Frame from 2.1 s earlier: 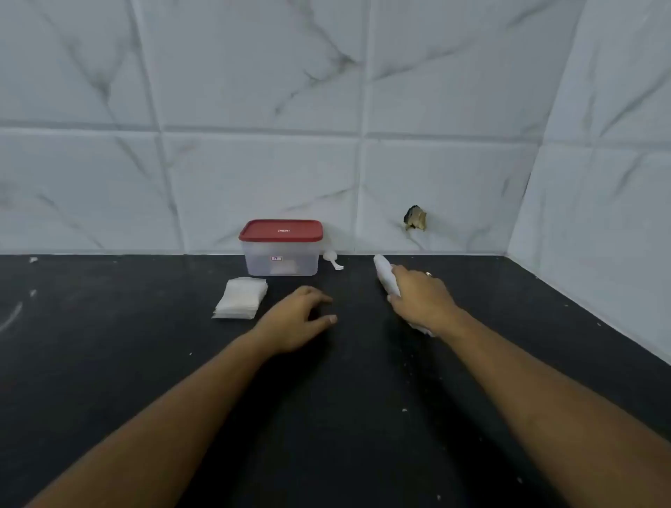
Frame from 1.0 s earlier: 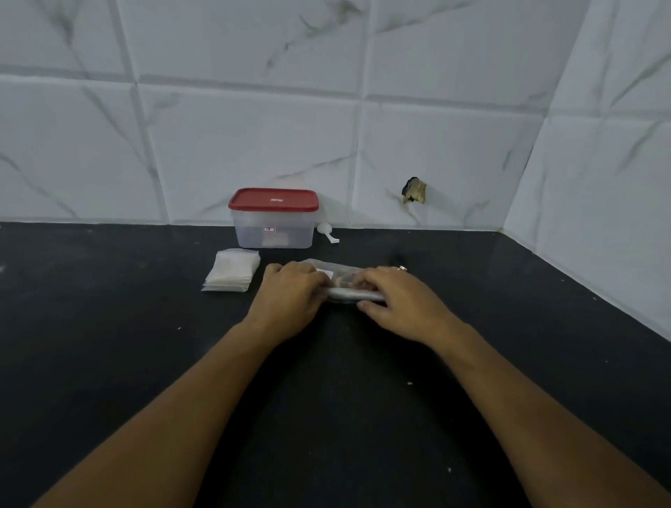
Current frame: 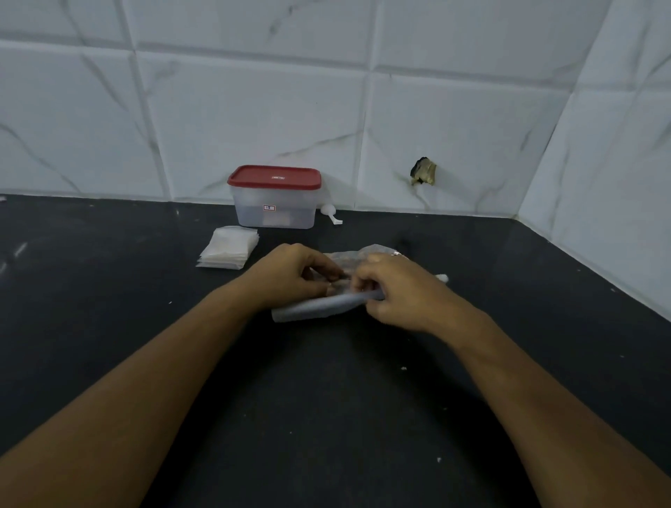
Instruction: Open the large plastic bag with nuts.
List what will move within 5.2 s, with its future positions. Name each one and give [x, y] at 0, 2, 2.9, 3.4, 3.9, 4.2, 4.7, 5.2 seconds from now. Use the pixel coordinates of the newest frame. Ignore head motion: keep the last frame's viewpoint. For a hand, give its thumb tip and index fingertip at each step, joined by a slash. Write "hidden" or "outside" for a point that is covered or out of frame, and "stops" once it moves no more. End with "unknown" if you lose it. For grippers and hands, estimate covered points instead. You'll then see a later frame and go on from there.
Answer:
large translucent zip bag of nuts with blue seal: [346, 287] [342, 278] [332, 244] [314, 252] [339, 238] [326, 242] [326, 246] [345, 231]
left hand: [331, 288]/[343, 274] [332, 273]/[334, 262] [264, 158]/[271, 188] [310, 125]/[299, 136] [301, 105]/[302, 111] [317, 108]/[309, 108] [304, 100]/[305, 81] [316, 74]/[318, 78]
right hand: [367, 302]/[353, 298] [378, 296]/[376, 285] [318, 220]/[330, 212] [299, 147]/[301, 154] [338, 125]/[349, 112] [333, 120]/[347, 98] [330, 120]/[342, 98] [359, 90]/[360, 99]

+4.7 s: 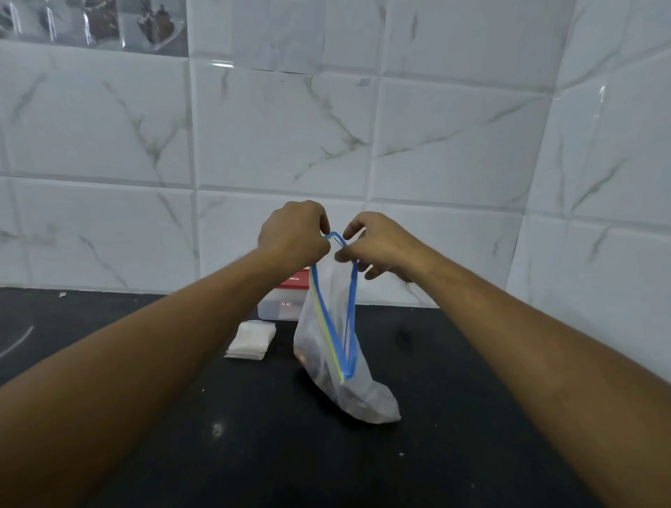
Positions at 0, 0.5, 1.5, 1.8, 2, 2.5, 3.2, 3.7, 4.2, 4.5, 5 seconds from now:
large translucent zip bag of nuts with blue seal: [335, 344] [350, 332] [343, 345] [339, 340] [337, 338] [354, 345] [357, 334] [349, 339] [348, 338] [347, 340] [347, 332]
left hand: [321, 240]/[323, 228] [330, 225]/[331, 228] [339, 234]/[338, 240] [334, 242]/[336, 253] [341, 248]/[342, 260] [328, 248]/[335, 248] [326, 245]/[325, 247] [343, 262]/[331, 266] [337, 251]/[332, 257] [349, 256]/[339, 262] [330, 260]/[332, 263]
right hand: [339, 255]/[348, 240] [358, 236]/[359, 241] [362, 240]/[353, 243] [359, 244]/[352, 251] [350, 251]/[340, 256] [356, 279]/[362, 281] [350, 251]/[350, 254] [361, 248]/[356, 241] [350, 266]/[349, 275] [356, 270]/[353, 274] [364, 267]/[360, 263]

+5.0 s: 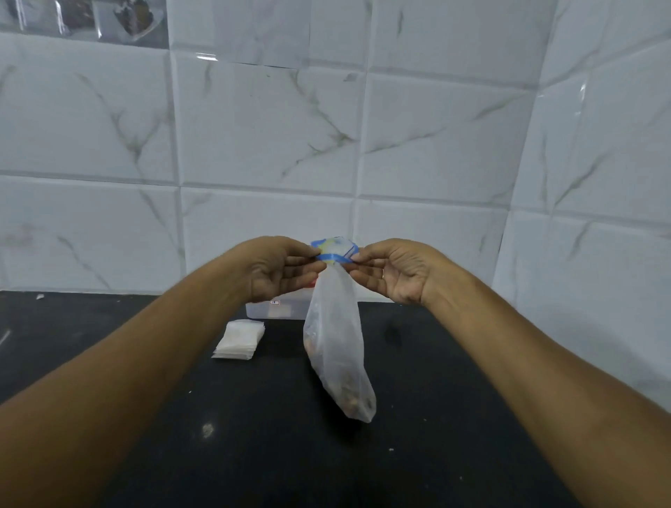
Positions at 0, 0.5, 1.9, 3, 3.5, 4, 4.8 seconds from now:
large translucent zip bag of nuts with blue seal: [335, 330] [333, 315] [329, 337] [335, 343] [334, 346] [333, 347] [335, 353]
left hand: [318, 257]/[320, 261] [299, 258]/[308, 253] [315, 259]/[303, 257] [334, 256]/[336, 265] [338, 270]/[344, 276] [334, 264]/[343, 273] [339, 259]/[337, 268]
right hand: [352, 264]/[349, 260] [368, 259]/[362, 250] [360, 256]/[356, 264] [355, 262]/[351, 268] [352, 274]/[338, 278] [349, 273]/[339, 269] [339, 264]/[342, 268]

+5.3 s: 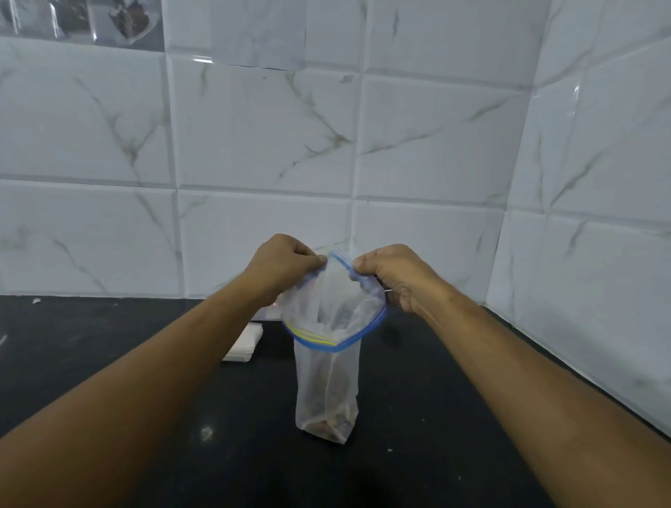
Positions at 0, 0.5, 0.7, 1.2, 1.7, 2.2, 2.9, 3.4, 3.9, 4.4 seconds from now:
large translucent zip bag of nuts with blue seal: [329, 353] [329, 352] [320, 353] [334, 345] [339, 355] [344, 365] [344, 336] [348, 353] [359, 356] [355, 359]
left hand: [324, 259]/[318, 271] [306, 269]/[310, 274] [303, 277]/[298, 289] [310, 261]/[313, 259] [323, 283]/[320, 290] [344, 289]/[341, 293] [310, 276]/[322, 270] [339, 277]/[341, 281] [343, 271]/[347, 276] [341, 258]/[349, 269]
right hand: [357, 274]/[354, 275] [366, 273]/[358, 279] [365, 282]/[368, 287] [352, 262]/[347, 254] [353, 268]/[354, 269] [353, 276]/[354, 285] [384, 280]/[376, 273] [369, 282]/[366, 282] [370, 271]/[364, 277] [345, 251]/[343, 267]

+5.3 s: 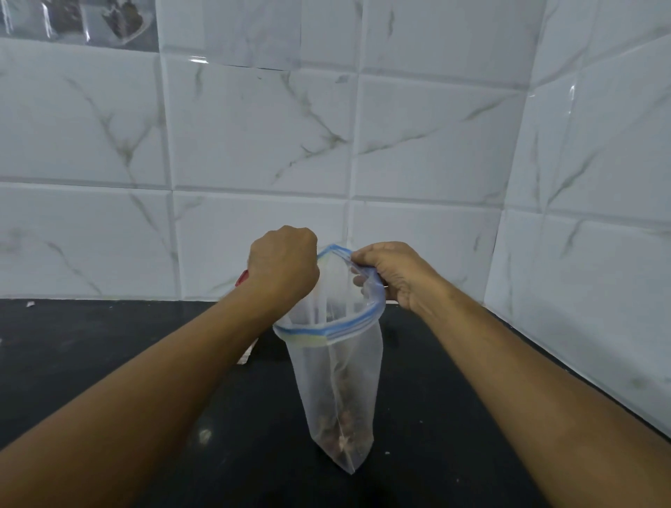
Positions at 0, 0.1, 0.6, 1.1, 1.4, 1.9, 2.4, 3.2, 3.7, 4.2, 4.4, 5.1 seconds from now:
large translucent zip bag of nuts with blue seal: [338, 358] [338, 358] [331, 356] [326, 366] [331, 348] [331, 346] [333, 359] [330, 345] [322, 328] [329, 352] [330, 356] [345, 369]
left hand: [304, 253]/[304, 258] [312, 257]/[313, 266] [312, 270]/[314, 277] [295, 296]/[283, 304] [304, 269]/[308, 269] [311, 266]/[312, 268] [318, 298]/[313, 304] [301, 285]/[304, 288] [286, 283]/[295, 275] [313, 297]/[316, 300] [317, 291]/[320, 297] [322, 276]/[333, 282]
right hand: [353, 260]/[351, 264] [356, 260]/[352, 267] [357, 274]/[353, 278] [357, 297]/[367, 302] [351, 270]/[351, 279] [361, 280]/[358, 281] [347, 287]/[352, 292] [352, 288]/[349, 285] [372, 282]/[360, 281] [352, 298]/[345, 299] [347, 297]/[341, 297] [342, 280]/[336, 283]

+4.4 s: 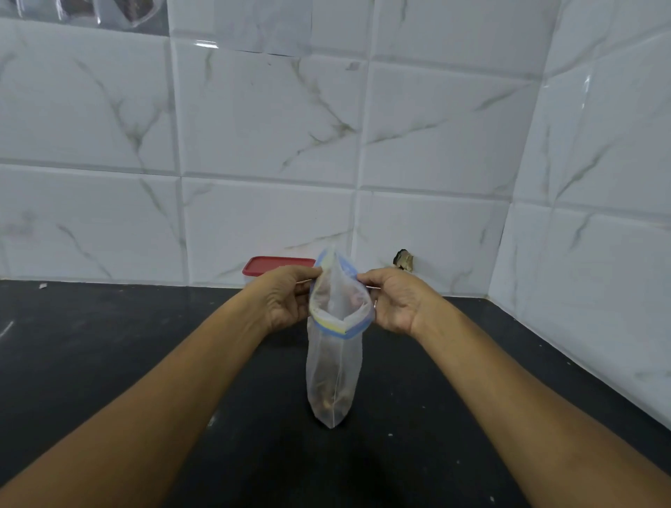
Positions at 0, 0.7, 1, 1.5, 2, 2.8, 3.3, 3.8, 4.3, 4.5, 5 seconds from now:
large translucent zip bag of nuts with blue seal: [337, 340] [350, 354] [348, 357] [338, 358] [336, 362] [324, 351] [333, 333] [338, 344] [344, 322] [339, 318] [342, 341]
left hand: [325, 278]/[328, 283] [330, 263]/[340, 269] [328, 263]/[338, 270] [316, 269]/[313, 263] [325, 266]/[324, 280] [285, 296]/[269, 310] [324, 268]/[321, 277] [318, 298]/[318, 306] [316, 286]/[324, 284] [308, 288]/[320, 278] [327, 292]/[325, 297]
right hand: [354, 284]/[348, 284] [350, 267]/[343, 270] [348, 262]/[348, 269] [358, 273]/[362, 272] [355, 282]/[356, 277] [361, 294]/[371, 309] [363, 272]/[358, 266] [353, 291]/[359, 305] [370, 282]/[364, 283] [377, 283]/[366, 279] [369, 291]/[364, 291]

